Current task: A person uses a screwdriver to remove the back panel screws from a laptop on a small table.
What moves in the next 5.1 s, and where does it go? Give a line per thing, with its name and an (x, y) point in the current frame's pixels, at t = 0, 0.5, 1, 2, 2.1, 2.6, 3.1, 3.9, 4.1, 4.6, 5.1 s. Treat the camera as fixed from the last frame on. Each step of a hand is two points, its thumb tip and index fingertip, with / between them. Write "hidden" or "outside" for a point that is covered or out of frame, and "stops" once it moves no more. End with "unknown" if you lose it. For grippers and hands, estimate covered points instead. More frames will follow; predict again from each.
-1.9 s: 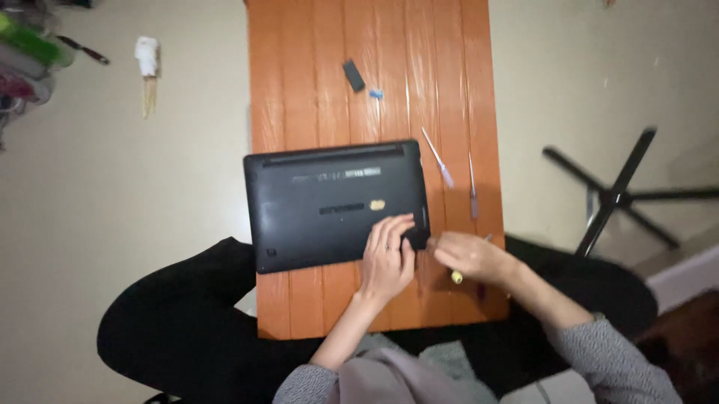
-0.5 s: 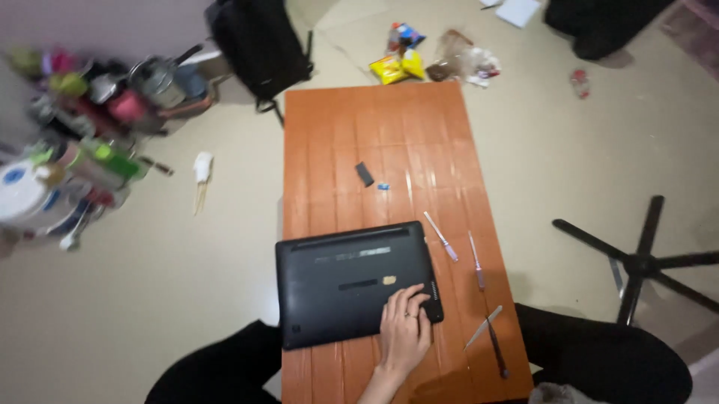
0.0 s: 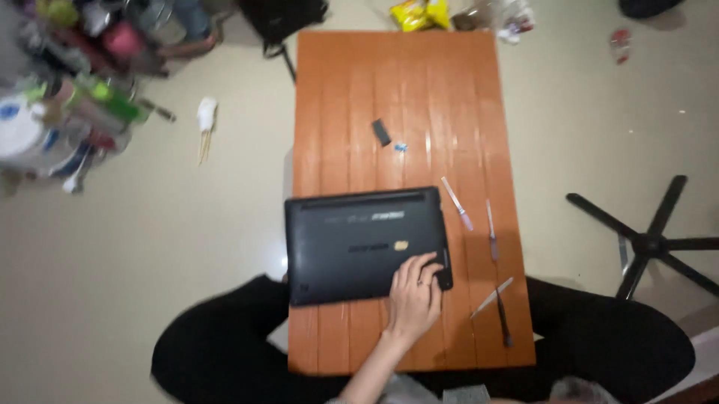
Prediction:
black screwdriver with blue cap: (502, 319) (502, 319) (504, 306) (506, 288) (495, 294) (518, 266) (547, 229) (496, 307) (493, 306) (486, 302) (482, 304)
left hand: (435, 286)/(439, 273) (430, 286)/(435, 274) (434, 282)/(439, 269) (441, 285)/(450, 284) (443, 288)/(449, 283) (436, 299)/(439, 292) (438, 286)/(448, 273) (417, 286)/(430, 281) (412, 284)/(418, 280) (414, 281)/(421, 277) (456, 299)/(458, 293)

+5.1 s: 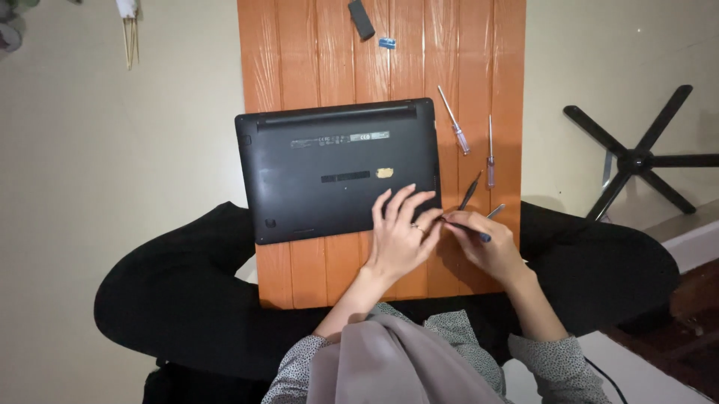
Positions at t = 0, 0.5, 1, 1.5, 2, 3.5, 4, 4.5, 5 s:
black screwdriver with blue cap: (465, 228) (478, 226) (522, 205) (490, 189) stops
screwdriver with clear purple handle: (455, 123) (455, 123) (455, 123) (455, 123) (455, 123) (484, 235) (476, 233) (472, 236) (468, 238)
left hand: (436, 219)/(438, 212) (441, 218)/(441, 211) (431, 210)/(438, 196) (425, 211)/(441, 198) (422, 214)/(440, 200) (415, 207)/(430, 195) stops
right hand: (451, 223)/(448, 223) (451, 218)/(460, 222) (491, 203)/(503, 183) (471, 213)/(471, 203) (463, 213)/(470, 201) (494, 242)/(492, 231) (476, 247)/(477, 241) (473, 250)/(474, 243) (469, 255)/(468, 246)

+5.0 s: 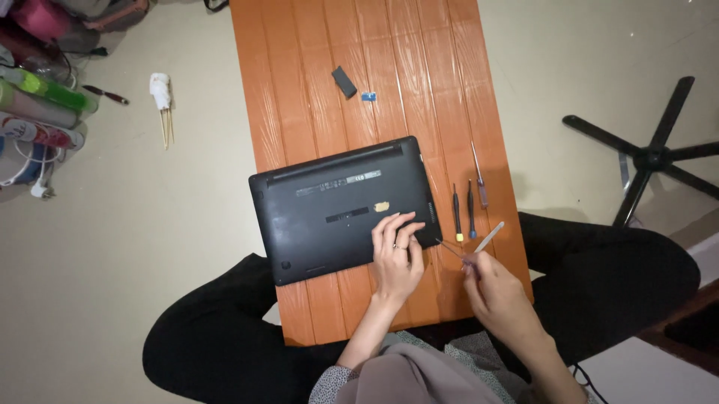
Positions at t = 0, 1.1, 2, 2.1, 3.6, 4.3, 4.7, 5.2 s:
screwdriver with clear purple handle: (464, 257) hidden (449, 133) (439, 130) stops
screwdriver with clear purple handle: (480, 178) (480, 178) (480, 178) (480, 178) (480, 178) (475, 181) (478, 182) (490, 222)
left hand: (411, 239)/(421, 225) (411, 235)/(422, 225) (415, 231)/(413, 200) (417, 229)/(414, 198) (425, 229)/(412, 197) (425, 230)/(403, 194) (435, 236)/(411, 200) (423, 236)/(415, 203)
right hand: (469, 273)/(467, 265) (467, 254)/(453, 247) (443, 163)/(447, 128) (456, 158)/(463, 125) (476, 175)/(489, 161) (467, 189)/(481, 179) (478, 192)/(487, 191) (515, 210)/(507, 213)

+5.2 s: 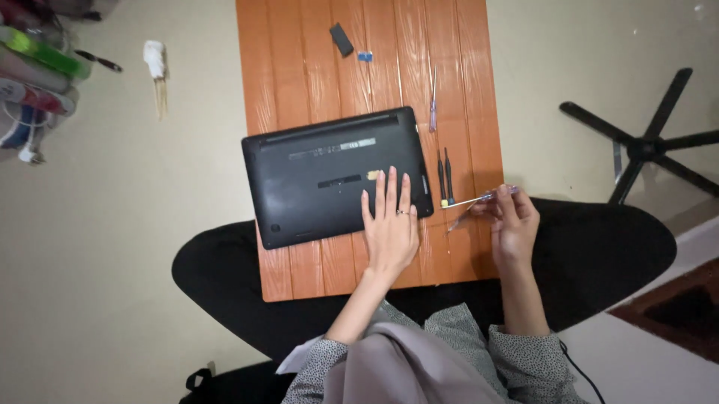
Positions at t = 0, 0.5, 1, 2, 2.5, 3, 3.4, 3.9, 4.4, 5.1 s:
screwdriver with clear purple handle: (481, 198) (469, 221) (455, 232) (450, 223) (448, 226) (441, 229) (442, 230) (441, 213) (441, 217) (433, 208)
left hand: (413, 208)/(407, 174) (413, 208)/(407, 176) (413, 208)/(406, 176) (414, 205)/(405, 172) (412, 202)/(407, 171) (411, 202)/(405, 172) (413, 205)/(407, 174) (418, 204)/(406, 168) (414, 191)/(406, 171) (410, 190)/(398, 159)
right hand: (506, 187)/(498, 190) (486, 222)/(485, 218) (464, 242)/(468, 233) (452, 233)/(450, 216) (448, 233)/(440, 220) (444, 232)/(436, 221) (443, 236)/(438, 227) (443, 229)/(444, 215) (445, 223)/(444, 220) (452, 226)/(437, 211)

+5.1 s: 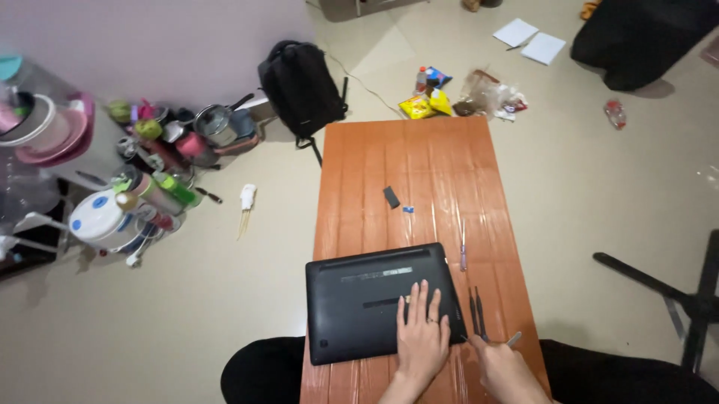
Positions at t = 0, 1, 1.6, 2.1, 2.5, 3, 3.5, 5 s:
screwdriver with clear purple handle: (471, 342) hidden hidden hidden (481, 351) (487, 345) (480, 340) hidden
left hand: (446, 319)/(435, 290) (363, 294)/(367, 286) (396, 358)/(400, 359) (413, 326)/(413, 326) (425, 306)/(432, 279) (429, 308)/(435, 281) stops
right hand: (492, 364)/(475, 346) (477, 351)/(473, 353) (476, 350)/(474, 351) (478, 356)/(488, 356) (485, 351)/(477, 362) (488, 347)/(487, 354) (495, 349)/(504, 357) (490, 339)/(492, 341)

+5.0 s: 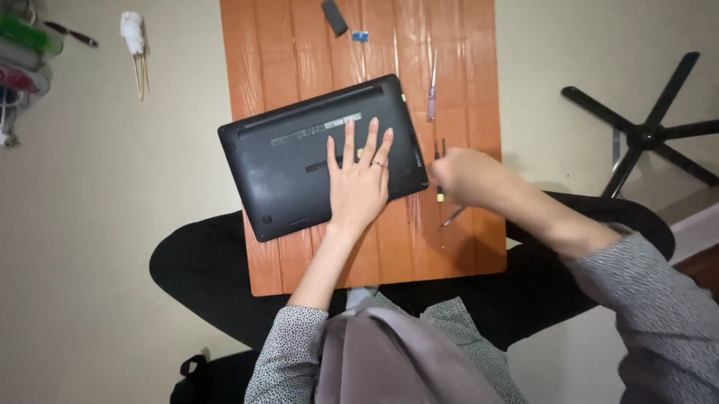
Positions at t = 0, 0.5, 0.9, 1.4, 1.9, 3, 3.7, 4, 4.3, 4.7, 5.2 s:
screwdriver with clear purple handle: hidden hidden hidden hidden hidden hidden hidden hidden (513, 163) (486, 165) (486, 180)
left hand: (384, 164)/(392, 132) (390, 162)/(396, 131) (380, 157)/(386, 125) (386, 162)/(393, 127) (382, 160)/(385, 127) (377, 156)/(382, 128) (376, 157)/(381, 130) (375, 157)/(379, 130) (376, 162)/(379, 137) (378, 166)/(381, 143) (379, 166)/(383, 143)
right hand: (448, 187)/(450, 189) (425, 188)/(428, 200) (406, 183)/(407, 196) (392, 163)/(387, 153) (394, 168)/(391, 162) (456, 135)/(450, 135) (445, 116)/(443, 102) (440, 146)/(447, 125) (504, 156)/(498, 148) (483, 169)/(472, 160) (461, 185)/(521, 135)

